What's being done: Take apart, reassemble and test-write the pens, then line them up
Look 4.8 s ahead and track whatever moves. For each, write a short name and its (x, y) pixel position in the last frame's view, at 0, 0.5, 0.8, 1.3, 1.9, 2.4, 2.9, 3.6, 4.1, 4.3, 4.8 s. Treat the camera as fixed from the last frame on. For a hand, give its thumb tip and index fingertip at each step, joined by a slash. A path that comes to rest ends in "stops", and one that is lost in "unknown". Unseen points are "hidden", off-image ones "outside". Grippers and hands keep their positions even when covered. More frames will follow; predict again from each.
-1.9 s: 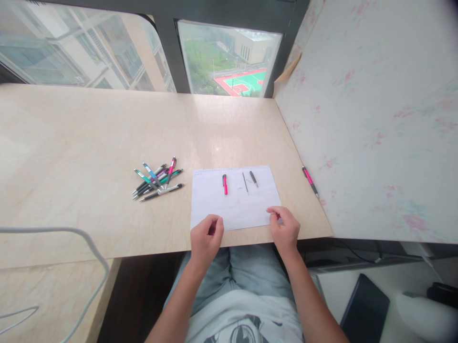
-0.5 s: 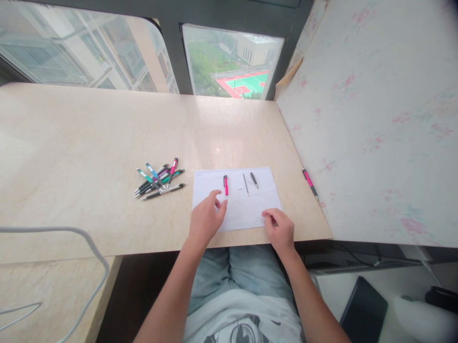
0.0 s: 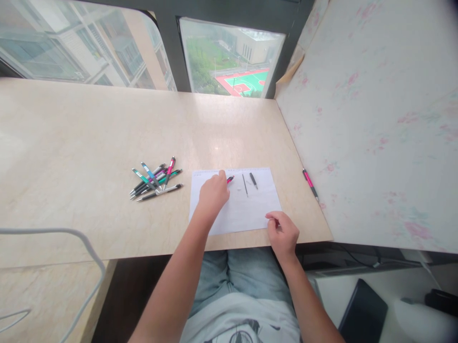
pink pen barrel: (229, 180) (218, 198) (211, 195) (210, 204) (199, 208) (223, 206) (225, 206) (225, 205) (222, 202) (220, 201) (215, 202)
small white pen part: (239, 190) (239, 190) (236, 194) (231, 201) (246, 203) (245, 202) (241, 202) (239, 203) hidden hidden hidden
left hand: (220, 188)/(224, 181) (222, 198)/(221, 199) (218, 195)/(215, 196) (215, 202)/(215, 203) (207, 205)/(206, 206) (229, 204)/(228, 205) (231, 204)/(232, 204) (229, 203)/(229, 204) (222, 202)/(225, 202) (222, 201)/(224, 201) (217, 200)/(218, 202)
right hand: (274, 219)/(266, 218) (248, 194)/(244, 192) (240, 190)/(237, 192) (233, 199)/(233, 199) (248, 202)/(250, 202) (249, 202)/(251, 199) (244, 204)/(247, 201) (241, 207)/(243, 203) (252, 201)/(252, 198) (252, 198)/(250, 191) (247, 194)/(242, 191)

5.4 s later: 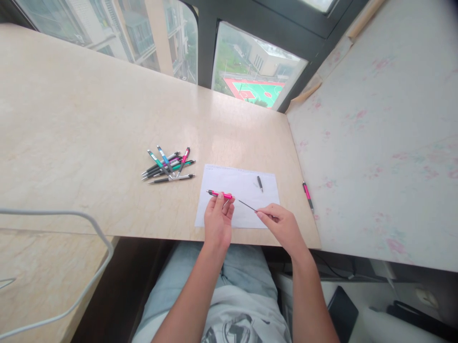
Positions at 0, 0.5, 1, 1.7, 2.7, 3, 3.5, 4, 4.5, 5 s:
pink pen barrel: (221, 195) (236, 199) (239, 200) (237, 198) (227, 197) (226, 197) (227, 197) (228, 198) (228, 197) (233, 199)
thin ink refill: (253, 209) (261, 208) (258, 206) (248, 202) (237, 198) (238, 198) (240, 199) (241, 201) stops
small metal spring: (255, 186) (255, 186) (255, 186) (255, 186) (251, 186) (261, 198) (256, 201) (256, 202) (255, 202) (250, 202)
left hand: (224, 193)/(223, 195) (241, 198)/(239, 199) (244, 199)/(242, 200) (240, 199)/(241, 199) (229, 195)/(229, 196) (228, 196)/(228, 197) (229, 197)/(229, 198) (231, 197)/(231, 197) (232, 197)/(231, 197) (236, 198)/(237, 199)
right hand: (259, 214)/(256, 217) (263, 210)/(259, 211) (259, 207)/(257, 210) (250, 205)/(249, 208) (256, 191)/(251, 187) (263, 198)/(264, 197) (261, 203)/(261, 201) (261, 204)/(261, 201) (259, 204)/(259, 201) (254, 204)/(254, 202)

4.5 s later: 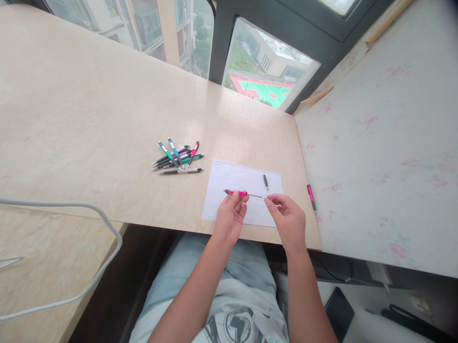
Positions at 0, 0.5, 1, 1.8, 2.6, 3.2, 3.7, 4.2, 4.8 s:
pink pen barrel: (236, 192) (241, 194) (235, 192) (233, 192) (236, 193) (243, 195) stops
small metal spring: (263, 198) (259, 198) (258, 194) (255, 192) (259, 196) hidden hidden hidden hidden
black pen grip with silver tip: (266, 181) (266, 181) (266, 181) (270, 184) (273, 200) (264, 200) (263, 199) (264, 200) (268, 205)
left hand: (239, 192)/(239, 193) (244, 193)/(245, 194) (239, 190)/(238, 191) (235, 191)/(235, 192) (240, 193)/(239, 193) (247, 194)/(245, 195) (247, 194)/(245, 194) (248, 194)/(245, 195) (251, 195)/(248, 195)
right hand: (267, 200)/(267, 198) (262, 200)/(261, 198) (258, 201)/(260, 191) (274, 191)/(273, 189) (283, 205)/(283, 200) (272, 204)/(271, 201) (271, 203)/(269, 201) (273, 203)/(271, 203) (279, 202)/(275, 219)

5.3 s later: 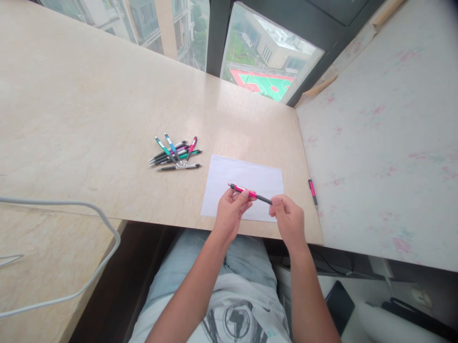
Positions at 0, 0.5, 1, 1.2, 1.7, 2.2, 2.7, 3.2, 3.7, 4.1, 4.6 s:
pink pen barrel: (243, 191) (241, 191) (243, 191) (243, 191) (244, 192) (240, 190) (240, 190) (277, 199) (301, 198) (308, 198) (307, 199)
black pen grip with silver tip: (265, 199) (263, 197) (266, 200) (263, 197) (264, 200) (259, 199) (258, 201) (269, 202) (279, 204) (285, 203) (285, 203)
left hand: (249, 191)/(246, 191) (248, 190)/(245, 191) (249, 190)/(247, 191) (248, 191)/(246, 191) (249, 191)/(248, 193) (246, 189)/(244, 191) (247, 190)/(244, 192) (270, 211)/(268, 211) (214, 190)/(215, 190) stops
right hand: (273, 199)/(270, 210) (271, 201)/(272, 202) (277, 197)/(272, 213) (271, 199)/(269, 203) (273, 199)/(269, 215) (265, 202)/(265, 217) (265, 201)/(264, 218) (272, 190)/(265, 194) (316, 188)/(310, 201) (326, 188)/(317, 201) (326, 190)/(318, 203)

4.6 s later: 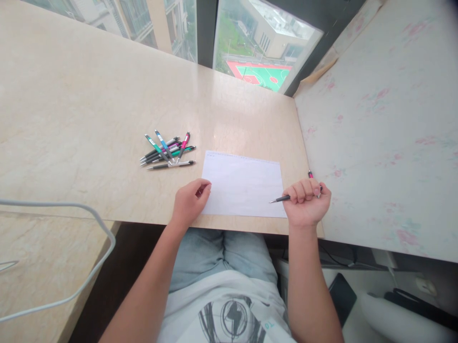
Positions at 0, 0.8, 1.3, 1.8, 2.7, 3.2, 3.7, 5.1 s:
pink pen barrel: (305, 193) (280, 178) (252, 164) (235, 158) (237, 158) (236, 157) (256, 160) (275, 186)
black pen grip with silver tip: (282, 198) (265, 178) (231, 157) (224, 154) (226, 154) (226, 155) (235, 150) (260, 203)
left hand: (208, 189)/(210, 189) (214, 191)/(218, 179) (218, 194)/(221, 179) (218, 193)/(221, 180) unknown
right hand: (324, 183)/(316, 197) (287, 165)/(278, 173) (233, 150)/(228, 155) (219, 148)/(223, 160) (221, 148)/(224, 160) (222, 149)/(225, 160) (237, 143)/(234, 150) (274, 188)/(278, 176)

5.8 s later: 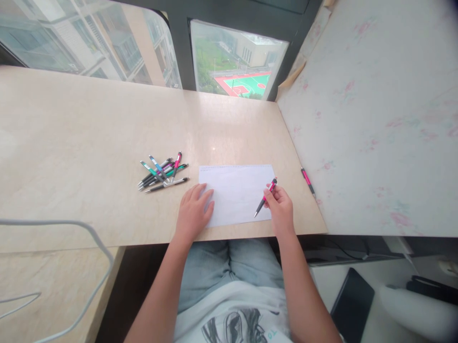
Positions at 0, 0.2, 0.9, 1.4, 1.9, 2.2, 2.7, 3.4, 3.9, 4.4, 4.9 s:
pink pen barrel: (270, 190) (281, 184) (290, 182) (295, 181) (295, 180) (294, 180) (289, 180) (304, 176) stops
black pen grip with silver tip: (260, 207) (274, 201) (290, 196) (299, 193) (298, 190) (296, 191) (295, 190) (309, 188) stops
right hand: (266, 190)/(267, 187) (276, 187)/(279, 195) (296, 194)/(298, 194) (305, 194)/(302, 196) (302, 196)/(302, 195) (302, 195)/(300, 196) (300, 195)/(298, 197) (309, 189)/(310, 189) (309, 190)/(310, 188) (311, 194)/(311, 195) (311, 193)/(311, 194)

